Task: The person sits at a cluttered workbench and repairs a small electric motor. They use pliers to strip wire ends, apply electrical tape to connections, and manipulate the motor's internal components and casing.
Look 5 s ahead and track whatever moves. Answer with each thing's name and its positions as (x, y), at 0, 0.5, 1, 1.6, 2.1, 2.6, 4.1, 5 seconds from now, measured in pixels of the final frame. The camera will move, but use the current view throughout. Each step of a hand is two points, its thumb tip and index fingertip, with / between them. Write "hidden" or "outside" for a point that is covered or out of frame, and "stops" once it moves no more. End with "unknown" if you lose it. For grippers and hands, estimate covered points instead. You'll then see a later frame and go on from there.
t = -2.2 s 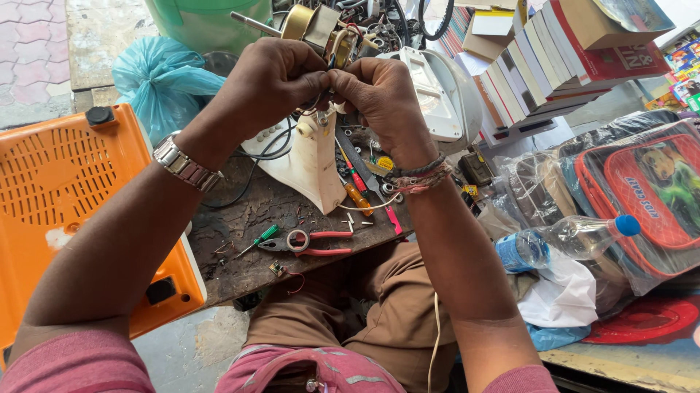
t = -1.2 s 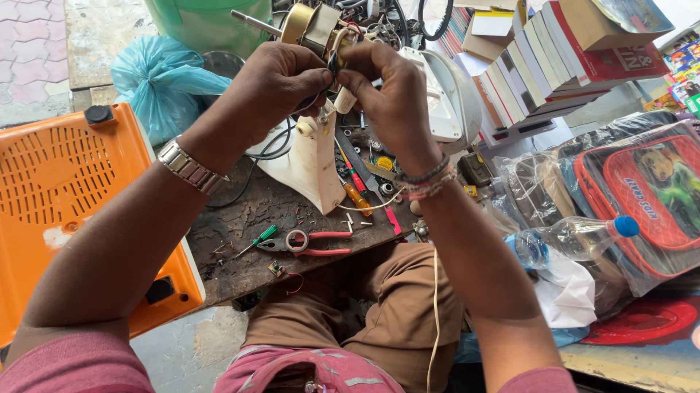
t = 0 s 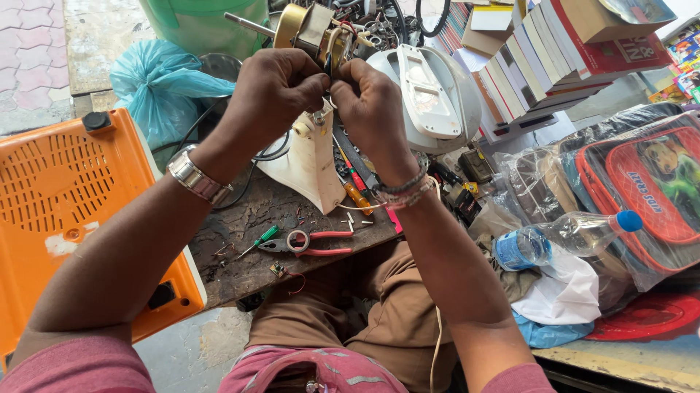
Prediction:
brass and steel fan motor: (311, 32) (305, 27) (299, 28) (298, 33) (299, 36) (330, 57) stops
bundle of motor wires: (329, 74) (306, 83) (283, 91) (283, 88) (283, 88) (283, 88) (306, 89) (297, 84)
left hand: (325, 81)/(322, 87) (315, 71)/(320, 81) (292, 60)/(298, 67) (278, 56)/(267, 36) (335, 282)/(335, 271) (300, 246)/(296, 237) (306, 136)/(305, 132) (318, 151)/(310, 138)
right hand: (335, 83)/(336, 82) (323, 81)/(306, 61) (310, 61)/(299, 40) (308, 64)/(301, 46) (308, 70)/(299, 46) (377, 118)/(387, 93) (365, 98)/(380, 72) (351, 142)/(346, 135)

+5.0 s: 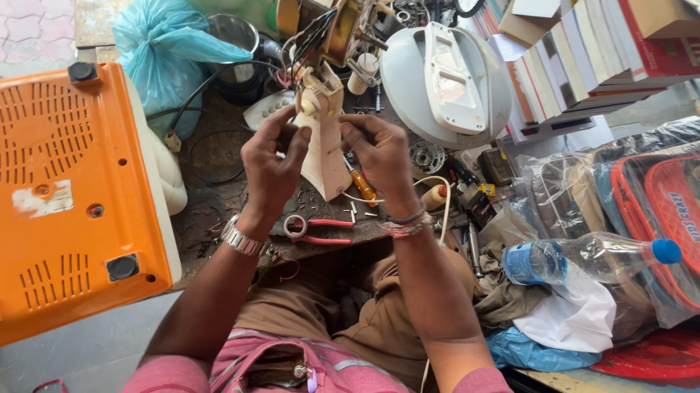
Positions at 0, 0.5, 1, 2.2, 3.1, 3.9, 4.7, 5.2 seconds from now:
roll of black electrical tape: (295, 226) (296, 226) (318, 188) (287, 201) (301, 210) hidden (308, 224) (292, 222)
strip of black tape: hidden hidden hidden (319, 196) (318, 203) (314, 230) (317, 191) (320, 166)
left hand: (305, 135)/(297, 120) (294, 246)/(297, 231) (307, 206)/(306, 195) (300, 204)/(299, 187) (301, 208)/(298, 209) (313, 243)/(310, 247) (310, 227)/(310, 220) (288, 154)/(285, 143)
right hand: (344, 128)/(340, 120) (369, 172)/(371, 163) (330, 200)/(324, 169) (336, 190)/(331, 193) (321, 218)/(335, 180) (320, 253)/(326, 251) (336, 206)/(331, 202) (311, 211)/(315, 167)

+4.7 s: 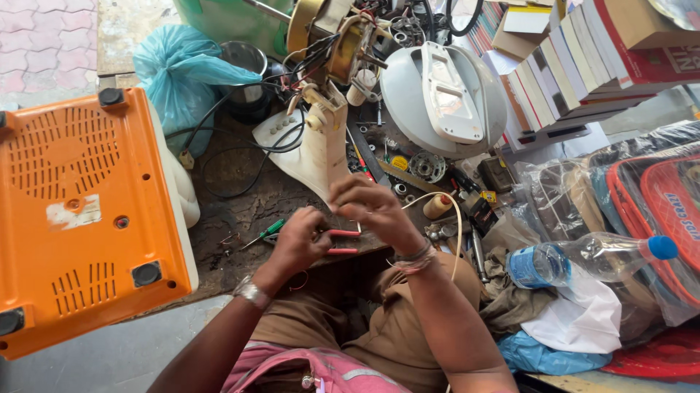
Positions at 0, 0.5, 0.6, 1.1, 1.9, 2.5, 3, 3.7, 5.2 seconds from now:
strip of black tape: (327, 200) (329, 176) (331, 177) (348, 165) (366, 151) (380, 141) (375, 109) hidden (360, 143)
bundle of motor wires: (300, 66) (300, 66) (300, 66) (295, 76) (301, 79) (313, 85) (318, 88) (297, 79) (299, 87)
left hand: (319, 236)/(319, 229) (297, 166)/(294, 156) (282, 141)/(281, 129) (290, 116)/(277, 94) (304, 122)/(289, 103) (306, 138)/(313, 104) (306, 132)/(316, 107) (307, 142)/(283, 110) (288, 118)/(292, 116)
right hand: (345, 213)/(341, 210) (322, 219)/(325, 177) (322, 217)/(328, 171) (333, 199)/(352, 152) (335, 193)/(359, 148) (349, 173)/(393, 126) (343, 131)/(380, 96) (317, 159)/(341, 120) (356, 155)/(362, 126)

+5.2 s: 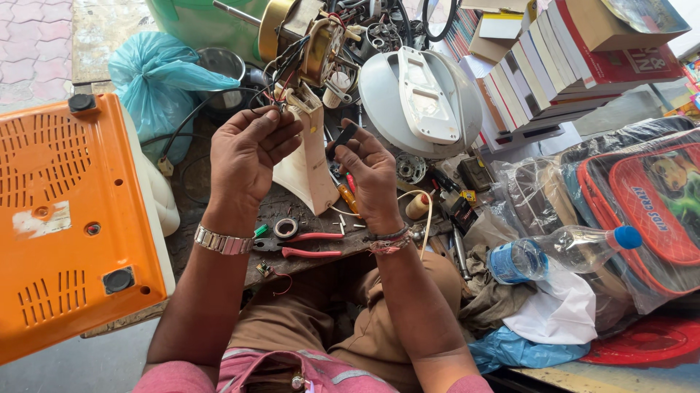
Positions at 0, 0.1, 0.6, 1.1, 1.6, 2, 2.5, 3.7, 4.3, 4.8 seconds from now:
strip of black tape: (342, 139) (343, 136) (310, 123) (307, 124) (307, 133) (306, 133) (278, 124) stops
left hand: (270, 114)/(274, 112) (269, 114)/(275, 113) (279, 126)/(289, 118) (286, 126)/(292, 120) (283, 122)/(289, 120) (282, 121)/(286, 119) (270, 120)/(270, 117) (261, 112)/(268, 115) (268, 117)/(274, 119) (275, 128)/(272, 121)
right hand: (338, 150)/(344, 122) (340, 151)/(345, 121) (352, 168)/(325, 123) (331, 178)/(317, 127) (290, 195)/(329, 139) (329, 152)/(335, 145) (283, 135)/(285, 125) (306, 122)/(312, 111) (289, 131)/(288, 119) (290, 122)/(282, 130)

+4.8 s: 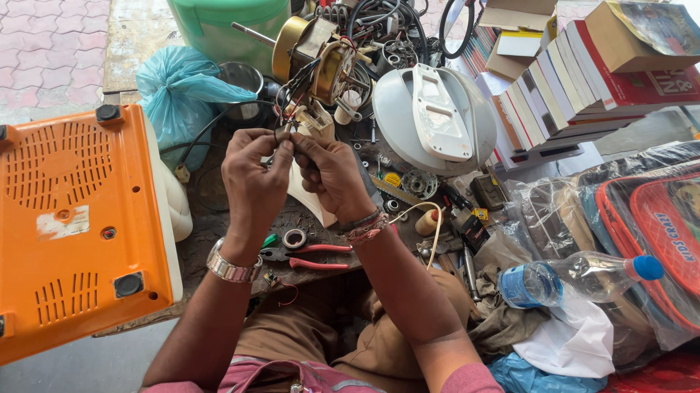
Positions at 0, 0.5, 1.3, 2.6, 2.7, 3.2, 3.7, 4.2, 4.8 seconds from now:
left hand: (288, 143)/(285, 136) (298, 159)/(288, 141) (281, 131)/(291, 137) (292, 140)/(281, 125) (288, 136)/(280, 121) (292, 142)/(292, 129) (298, 141)/(283, 134) (287, 136)/(276, 140) (288, 142)/(280, 135)
right hand: (302, 137)/(294, 144) (304, 135)/(307, 151) (311, 138)/(318, 149) (304, 146)/(293, 143) (302, 147)/(292, 145) (308, 135)/(302, 142) (314, 146)/(308, 151) (304, 162)/(297, 158) (304, 138)/(295, 143)

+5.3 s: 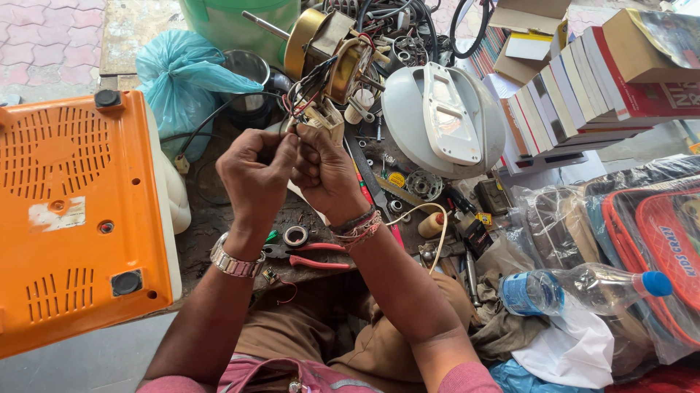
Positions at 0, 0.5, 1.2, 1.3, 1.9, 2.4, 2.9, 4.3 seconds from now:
left hand: (293, 136)/(287, 141) (295, 130)/(287, 133) (271, 103)/(276, 113) (272, 105)/(277, 113) (284, 116)/(288, 117) (284, 121)/(284, 110) (288, 136)/(295, 126) (294, 133)/(289, 128)
right hand: (308, 126)/(304, 137) (314, 135)/(302, 139) (306, 140)/(305, 131) (303, 141)/(301, 129) (308, 142)/(297, 115) (306, 143)/(296, 111) (307, 130)/(299, 140) (316, 138)/(316, 134)

